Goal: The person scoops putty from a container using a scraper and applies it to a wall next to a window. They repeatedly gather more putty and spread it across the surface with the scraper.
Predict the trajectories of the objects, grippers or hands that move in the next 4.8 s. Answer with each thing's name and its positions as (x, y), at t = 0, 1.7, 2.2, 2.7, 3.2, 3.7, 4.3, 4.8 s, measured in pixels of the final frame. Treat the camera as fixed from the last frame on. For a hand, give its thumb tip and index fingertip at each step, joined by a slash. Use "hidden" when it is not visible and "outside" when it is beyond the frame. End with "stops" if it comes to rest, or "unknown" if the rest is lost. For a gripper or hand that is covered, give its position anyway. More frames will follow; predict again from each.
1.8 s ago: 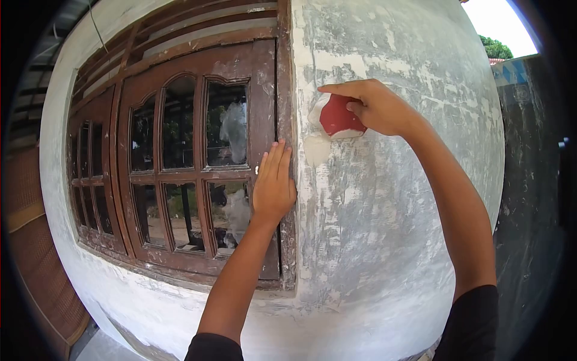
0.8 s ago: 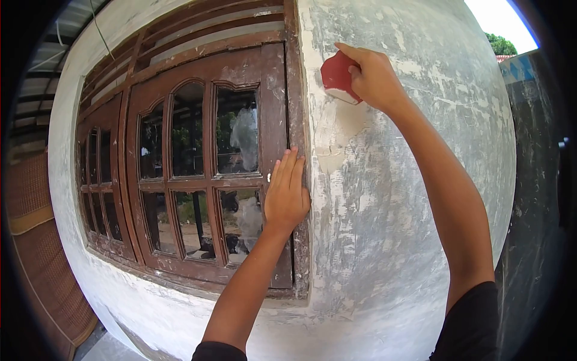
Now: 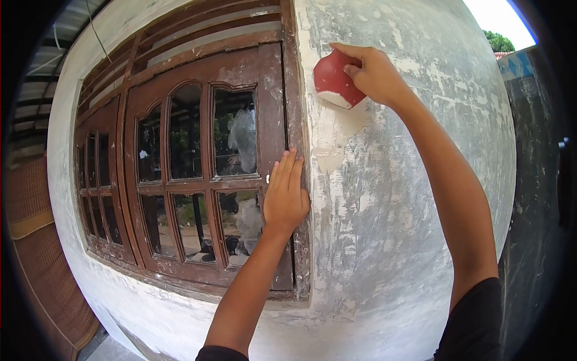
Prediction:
red plastic scraper: (337, 79) (338, 100) (329, 79) (341, 58) (332, 108) (348, 80) (330, 72) (360, 96)
right hand: (349, 74)/(330, 52) (342, 81)/(315, 71) (338, 67)/(313, 55) (348, 57)/(333, 39) (347, 84)/(328, 66) (360, 70)/(346, 50) (337, 66)/(320, 49) (372, 91)/(358, 69)

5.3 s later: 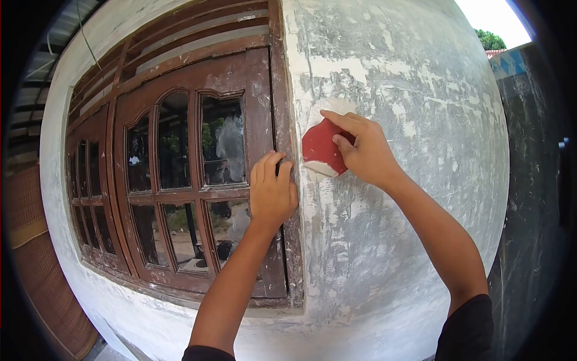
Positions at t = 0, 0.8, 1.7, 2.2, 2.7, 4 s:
red plastic scraper: (325, 148) (319, 102) (329, 63) (334, 76) (322, 131) (375, 124)
right hand: (344, 132)/(331, 108) (327, 83)/(303, 71) (340, 58)/(325, 38) (346, 67)/(332, 47) (342, 116)/(338, 93) (389, 120)/(395, 103)

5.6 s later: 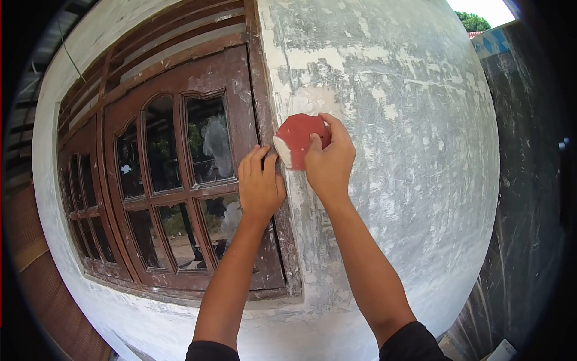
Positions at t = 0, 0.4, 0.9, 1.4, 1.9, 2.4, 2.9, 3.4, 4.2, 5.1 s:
red plastic scraper: (300, 140) (327, 141) (332, 135) (311, 137) (358, 135) (315, 155) (359, 158) (329, 149) (337, 178) (341, 131)
right hand: (319, 137)/(327, 118) (341, 139)/(350, 120) (346, 136)/(355, 116) (332, 135)/(340, 114) (365, 136)/(376, 119) (337, 151)/(342, 129) (367, 158)/(378, 143) (349, 151)/(355, 152) (347, 181)/(356, 181) (343, 127)/(347, 112)

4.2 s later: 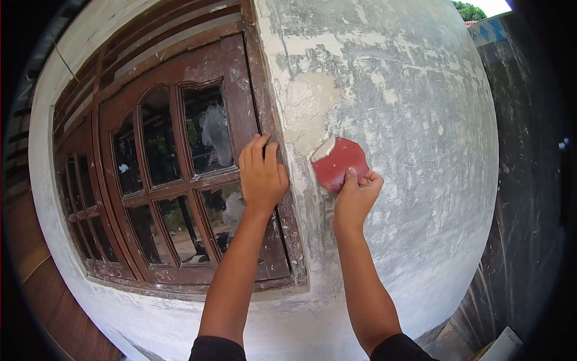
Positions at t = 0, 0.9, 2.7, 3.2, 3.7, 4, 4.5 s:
red plastic scraper: (339, 163) (342, 115) (353, 122) (364, 111) (319, 139) (321, 141) (336, 125)
right hand: (350, 166)/(358, 166) (344, 111)/(347, 97) (362, 116)/(369, 107) (367, 109)/(373, 100) (342, 134)/(349, 121) (343, 136)/(350, 123) (355, 120)/(361, 110)

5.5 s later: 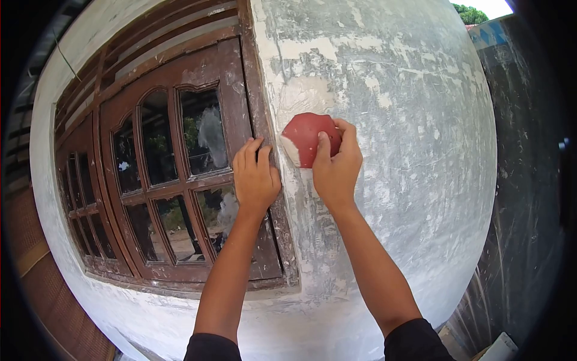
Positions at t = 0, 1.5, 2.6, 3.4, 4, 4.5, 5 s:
red plastic scraper: (308, 139) (361, 129) (487, 272) hidden hidden hidden hidden
right hand: (330, 134)/(338, 123) (378, 124)/(384, 118) (496, 272)/(497, 264) unknown

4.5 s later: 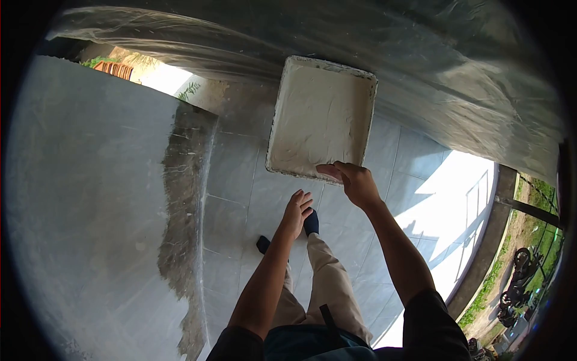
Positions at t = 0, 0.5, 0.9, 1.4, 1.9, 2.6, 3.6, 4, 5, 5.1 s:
red plastic scraper: (331, 171) (325, 169) (324, 168) (327, 167) (330, 166) (334, 150) hidden hidden hidden hidden
left hand: (301, 191)/(302, 190) (286, 179)/(301, 183) unknown
right hand: (343, 172)/(337, 163) (338, 174)/(321, 165) (335, 169)/(323, 161) (334, 161)/(328, 155) (336, 159)/(329, 151) (344, 144)/(338, 136) unknown

